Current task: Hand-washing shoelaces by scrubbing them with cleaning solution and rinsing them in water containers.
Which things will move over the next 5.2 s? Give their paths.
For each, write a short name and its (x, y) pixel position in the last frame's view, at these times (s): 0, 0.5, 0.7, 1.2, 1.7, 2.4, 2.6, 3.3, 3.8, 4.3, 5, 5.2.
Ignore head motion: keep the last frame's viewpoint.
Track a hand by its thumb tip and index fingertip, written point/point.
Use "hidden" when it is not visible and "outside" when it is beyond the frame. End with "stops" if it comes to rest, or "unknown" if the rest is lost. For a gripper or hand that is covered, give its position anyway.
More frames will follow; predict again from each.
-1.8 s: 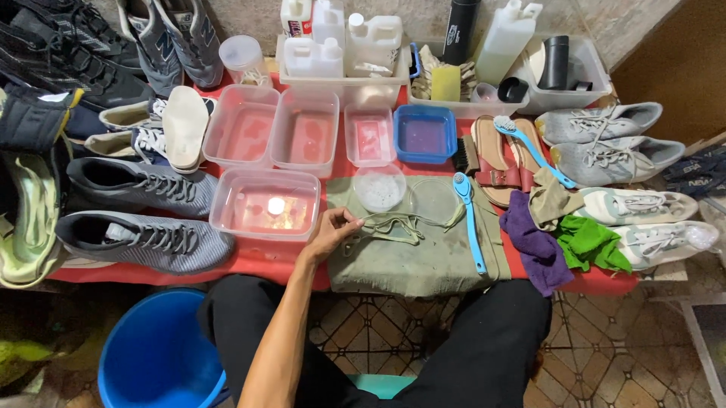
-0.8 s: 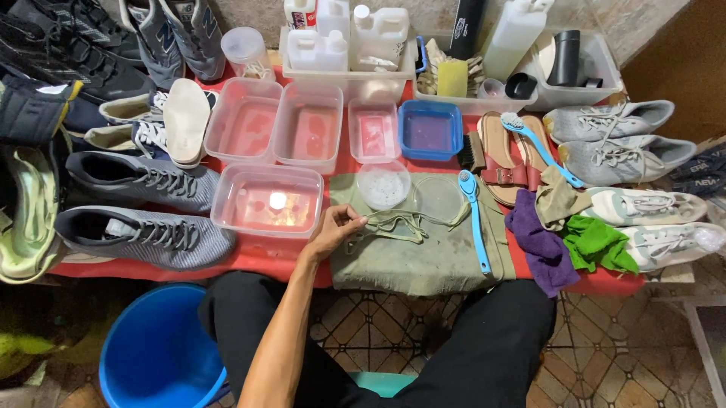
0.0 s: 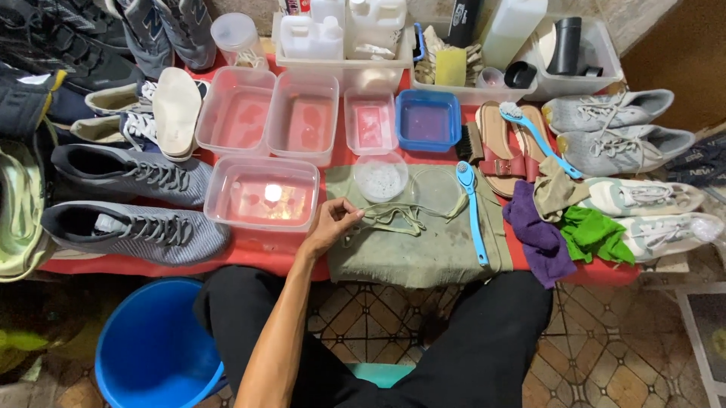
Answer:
pale green shoelace: (399, 209) (391, 236) (401, 234) (413, 221) (416, 206) (419, 191) (417, 178) (417, 172) (391, 205) (400, 244) stops
left hand: (365, 215)/(360, 216) (381, 241)/(385, 240) (377, 234)/(375, 243) (386, 217)/(391, 220) (407, 215)/(408, 211) (396, 219)/(398, 204) (364, 227)/(366, 217) (355, 229)/(351, 223) (379, 231)/(377, 214) (398, 250)/(395, 249) (393, 249)/(399, 262) (396, 251)/(398, 265)
right hand: (311, 370)/(323, 394) (397, 241)/(394, 237) (416, 232)/(422, 233) (435, 215)/(433, 215) (427, 200)/(425, 194) (439, 158)/(437, 153) (433, 132)/(433, 129) (429, 122)/(430, 120) (395, 208)/(394, 201) (407, 247)/(401, 240) (401, 248)/(406, 263) (403, 245)/(405, 259)

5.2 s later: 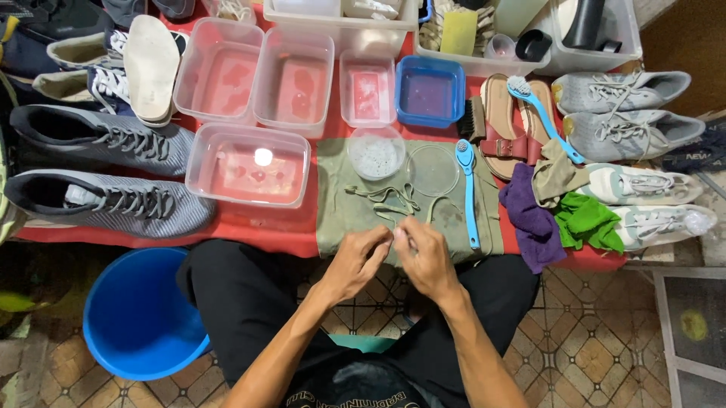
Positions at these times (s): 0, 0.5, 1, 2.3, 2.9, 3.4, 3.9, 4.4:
pale green shoelace: (394, 230) (385, 233) (381, 233) (387, 222) (385, 221) (382, 218) stops
left hand: (388, 236)/(389, 250) (379, 236)/(383, 250) (379, 236)/(386, 251) (383, 225)/(389, 242) (382, 225)/(388, 240) (383, 223)/(390, 234) (385, 222)/(391, 235) (378, 221)/(386, 233)
right hand: (395, 231)/(397, 244) (384, 238)/(388, 250) (383, 239)/(383, 250) (388, 229)/(388, 238) (388, 224)/(386, 235) (385, 226)/(381, 234) (388, 222)/(384, 232) (385, 218)/(382, 232)

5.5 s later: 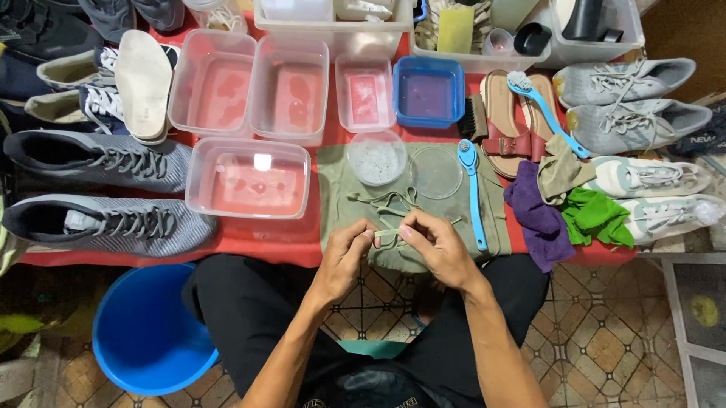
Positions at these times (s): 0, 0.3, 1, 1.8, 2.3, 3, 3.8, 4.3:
pale green shoelace: (387, 232) (391, 232) (395, 221) (410, 234) (423, 220) (436, 186) (423, 172) (393, 236)
left hand: (370, 229)/(380, 247) (382, 241)/(383, 231) (346, 214)/(348, 221) (399, 238)/(406, 234) (421, 225)/(420, 217) (385, 239)/(383, 227) (350, 254)/(354, 253) (393, 234)/(394, 214)
right hand: (399, 228)/(399, 242) (401, 235)/(399, 229) (442, 217)/(448, 242) (422, 238)/(415, 233) (424, 222)/(423, 218) (440, 122)/(442, 120) (439, 98)/(439, 102) (398, 231)/(394, 231)

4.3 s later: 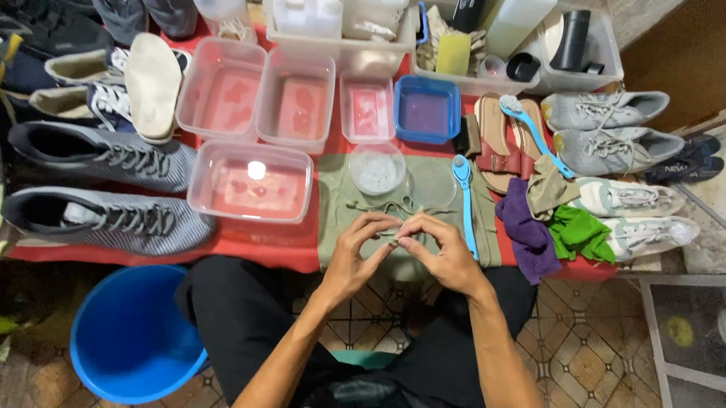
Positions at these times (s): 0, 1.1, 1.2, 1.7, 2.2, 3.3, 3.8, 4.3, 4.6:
left hand: (394, 239)/(396, 220) (393, 248)/(396, 260) (392, 245)/(395, 261) (387, 238)/(393, 252) stops
right hand: (400, 236)/(396, 236) (406, 245)/(402, 251) (403, 242)/(401, 247) (394, 239)/(388, 246) (395, 236)/(389, 242) (393, 244)/(387, 250) (389, 241)/(384, 251) (405, 230)/(398, 244) (395, 237)/(391, 248)

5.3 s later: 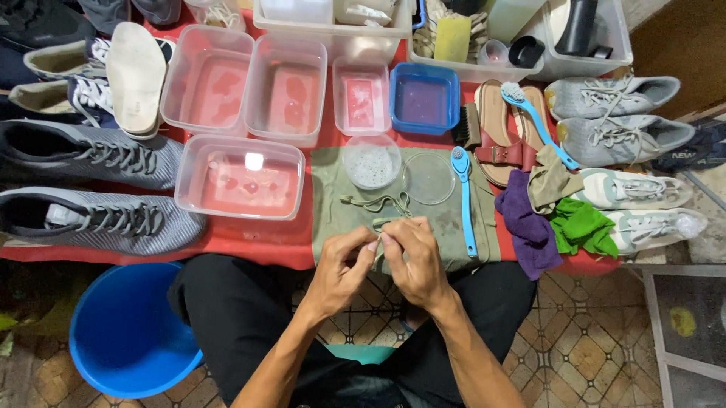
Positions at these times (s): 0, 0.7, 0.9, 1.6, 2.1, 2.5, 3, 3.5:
pale green shoelace: (379, 236) (383, 236) (386, 234) (392, 245) (401, 245) (403, 233) (400, 249) (399, 255)
left hand: (375, 242)/(380, 258) (380, 247)/(384, 262) (380, 244)/(386, 259) (381, 245)/(384, 247) (363, 243)/(354, 262) (340, 221)/(334, 239) (373, 253)/(378, 216) (375, 257)/(378, 251)
right hand: (382, 240)/(378, 249) (388, 244)/(385, 254) (389, 244)/(384, 255) (399, 238)/(394, 250) (437, 236)/(442, 239) (459, 234)/(466, 236) (430, 247)/(425, 251) (429, 256)/(418, 258)

